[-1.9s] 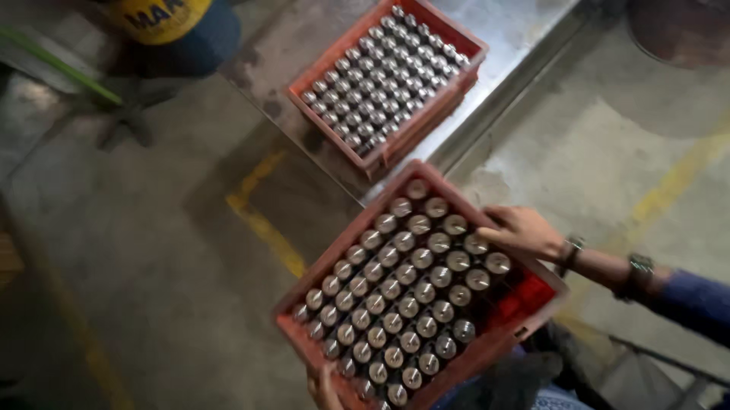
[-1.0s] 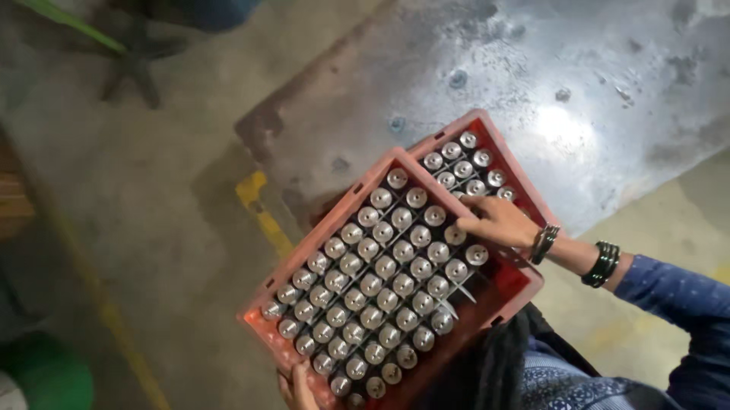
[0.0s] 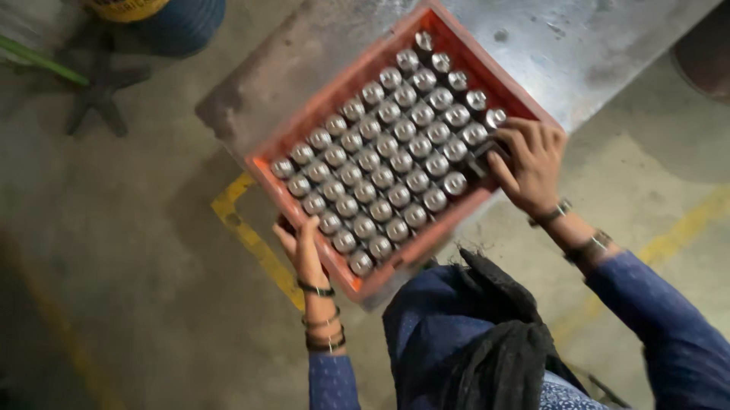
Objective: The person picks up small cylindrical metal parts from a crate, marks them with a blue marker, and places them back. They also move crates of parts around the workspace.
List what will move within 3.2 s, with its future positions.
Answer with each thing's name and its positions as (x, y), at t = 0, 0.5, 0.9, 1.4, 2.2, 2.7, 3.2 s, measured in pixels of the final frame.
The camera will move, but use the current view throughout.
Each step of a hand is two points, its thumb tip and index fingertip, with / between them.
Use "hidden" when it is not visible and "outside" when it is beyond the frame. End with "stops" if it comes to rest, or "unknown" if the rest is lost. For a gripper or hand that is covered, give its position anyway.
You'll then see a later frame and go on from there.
red crate of metal parts: (399, 154) (399, 141) (393, 124) (354, 79) (315, 11) (310, 37) hidden
red crate of metal parts: (403, 134) (403, 134) (400, 146) (396, 162) (366, 102) (365, 101) hidden
red plastic crate: (435, 240) (435, 240) (418, 212) (396, 174) (373, 117) (380, 127) hidden
left hand: (314, 215)/(289, 201) (350, 246)/(318, 235) (347, 251)/(328, 230) (303, 185)/(286, 161) (259, 101)/(230, 81) (250, 99)/(231, 69) (509, 323)/(518, 309)
right hand: (489, 157)/(495, 137) (469, 142)/(479, 140) (489, 127)/(489, 126) (430, 55)/(433, 48) outside outside/(637, 406) outside

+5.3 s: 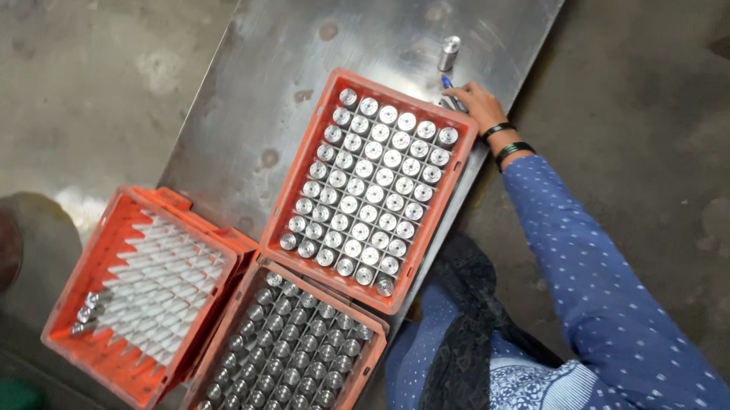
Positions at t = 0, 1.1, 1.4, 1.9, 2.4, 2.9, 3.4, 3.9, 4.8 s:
blue and grey marker: (454, 96) (340, 369) (338, 367) (327, 380) outside outside outside (224, 392) outside
small metal cylinder: hidden (212, 386) (219, 379) outside outside outside outside outside outside
left hand: (256, 383)/(251, 385) (221, 382)/(197, 393) (231, 373)/(205, 379) outside outside outside outside outside outside
right hand: (442, 106)/(435, 81) (310, 362)/(310, 342) (307, 358)/(308, 339) (295, 390)/(289, 367) outside outside outside (217, 395)/(196, 391) outside

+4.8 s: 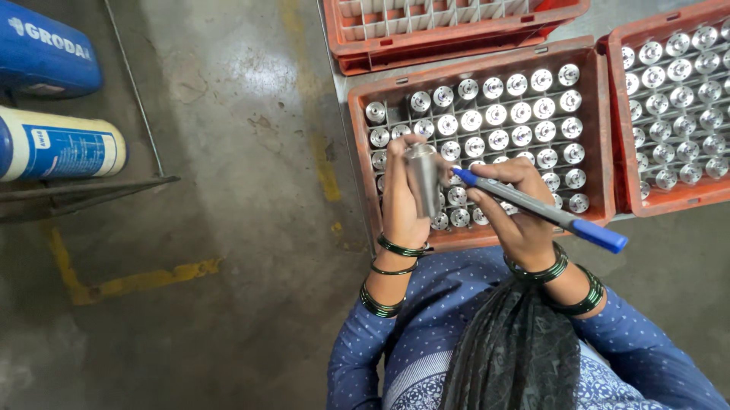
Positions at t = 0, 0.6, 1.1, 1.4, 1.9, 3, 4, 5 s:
blue and grey marker: (538, 208) (531, 231) (522, 251) (526, 237) (454, 125) (480, 189) (517, 222) (449, 113)
small metal cylinder: (424, 179) (435, 190) (441, 189) (442, 182) (411, 107) (394, 107) stops
small metal cylinder: (421, 101) (421, 101) (421, 101) (421, 101) (439, 97) (414, 146) (437, 171) (418, 100)
left hand: (396, 146)/(421, 149) (407, 155)/(427, 156) (420, 151)/(434, 152) (411, 145)/(435, 149) (413, 123)/(402, 99) (390, 118)/(420, 119) (416, 134)/(431, 136) (423, 114)/(408, 97)
right hand: (469, 194)/(484, 171) (458, 204)/(468, 188) (459, 215)/(466, 201) (461, 203)/(471, 190) (433, 110)/(441, 99) (436, 184)/(451, 156) (459, 194)/(468, 179) (436, 110)/(447, 87)

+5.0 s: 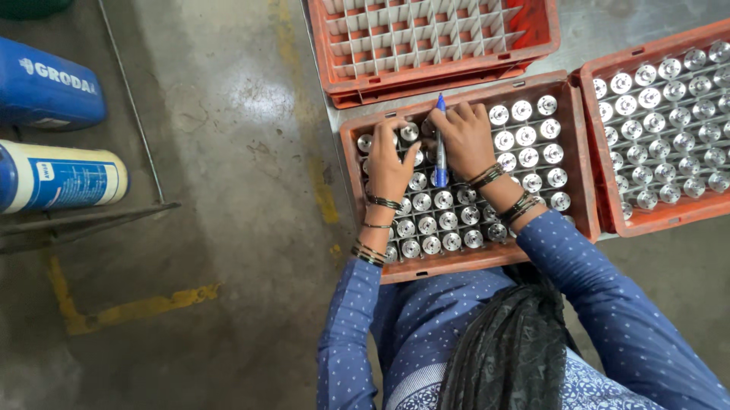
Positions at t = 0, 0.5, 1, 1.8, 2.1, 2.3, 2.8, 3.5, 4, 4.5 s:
blue and grey marker: (440, 142) (509, 218) (523, 237) (519, 238) (527, 207) (498, 135) (475, 154) (518, 215) (507, 232) (514, 225)
small metal cylinder: (429, 126) (428, 181) (435, 204) (445, 200) (435, 141) (426, 141) (428, 129) stops
small metal cylinder: (454, 121) (454, 121) (454, 121) (454, 121) (454, 121) (454, 121) (453, 139) (435, 183) (437, 188) (443, 178)
left hand: (416, 144)/(401, 128) (404, 156)/(430, 155) (423, 180)/(429, 172) (422, 166)/(436, 169) (443, 149)/(424, 137) (432, 149)/(423, 131) (412, 138)/(417, 136) (419, 159)/(435, 153) (416, 156)/(437, 156) (437, 149)/(435, 145)
right hand: (427, 139)/(437, 119) (464, 197)/(478, 175) (460, 215)/(470, 200) (464, 215)/(472, 203) (486, 168)/(496, 153) (470, 122)/(483, 110) (446, 157)/(460, 136) (460, 198)/(469, 183) (457, 208)/(466, 195) (469, 197)/(477, 182)

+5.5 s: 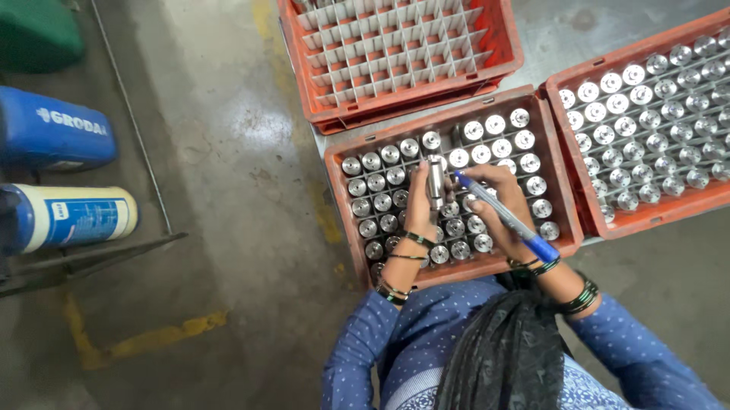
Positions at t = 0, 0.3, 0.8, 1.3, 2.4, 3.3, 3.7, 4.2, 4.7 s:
blue and grey marker: (506, 216) (503, 245) (516, 254) (530, 255) (517, 210) (562, 236) (556, 237) (518, 141) (533, 206)
small metal cylinder: (436, 182) (425, 206) (441, 215) (460, 207) (455, 137) stops
small metal cylinder: (473, 130) (473, 130) (473, 130) (473, 130) (458, 171) (479, 198) (480, 192) (471, 141) (471, 132)
small metal cylinder: (495, 124) (495, 124) (495, 124) (495, 124) (495, 124) (495, 124) (495, 124) (490, 129) (480, 164)
left hand: (422, 161)/(438, 167) (412, 181)/(420, 176) (421, 186)/(440, 183) (442, 175)/(453, 179) (441, 148)/(453, 151) (460, 165)/(472, 169) (458, 160)/(467, 162) (469, 152)/(465, 132) (452, 143)/(473, 150)
right hand: (464, 208)/(469, 184) (455, 224)/(465, 209) (466, 235)/(471, 223) (484, 230)/(491, 217) (479, 211)/(492, 183) (500, 213)/(510, 200) (497, 212)/(506, 199) (498, 130)/(507, 118) (507, 204)/(514, 183)

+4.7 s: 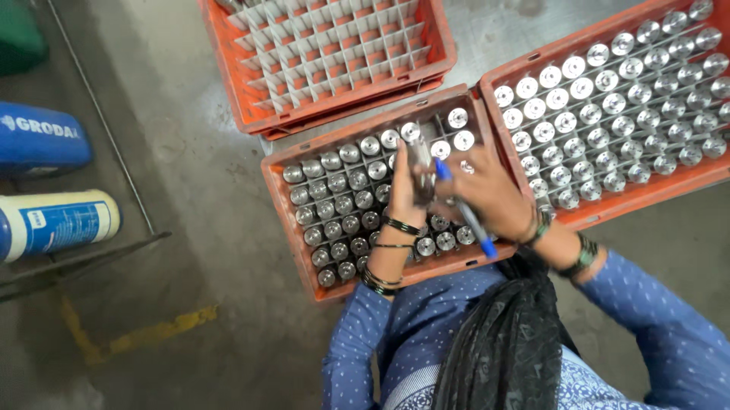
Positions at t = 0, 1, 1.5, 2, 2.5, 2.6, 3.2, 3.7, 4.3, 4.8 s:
blue and grey marker: (465, 210) (524, 243) (520, 221) (461, 134) (461, 133) (486, 144) (592, 206) (573, 222) (564, 248) (553, 236)
small metal cylinder: (421, 165) (444, 199) (445, 176) (433, 128) stops
small metal cylinder: (457, 117) (457, 117) (457, 117) (455, 117) (453, 116) (457, 130) (470, 193) (459, 198) (471, 199) (469, 191)
left hand: (398, 141)/(422, 146) (423, 167)/(444, 167) (436, 152)/(430, 146) (421, 135)/(412, 128) (410, 151)/(418, 143) (413, 148)/(433, 142) (445, 162)/(454, 162) (425, 168)/(454, 167) (443, 165)/(463, 170) (447, 159)/(461, 161)
right hand: (443, 207)/(445, 187) (470, 219)/(477, 209) (473, 192)/(484, 179) (460, 121)/(453, 112) (447, 127)/(454, 107) (457, 145)/(476, 122) (516, 199)/(528, 179) (499, 212)/(510, 197) (495, 219)/(505, 208) (496, 207)/(506, 194)

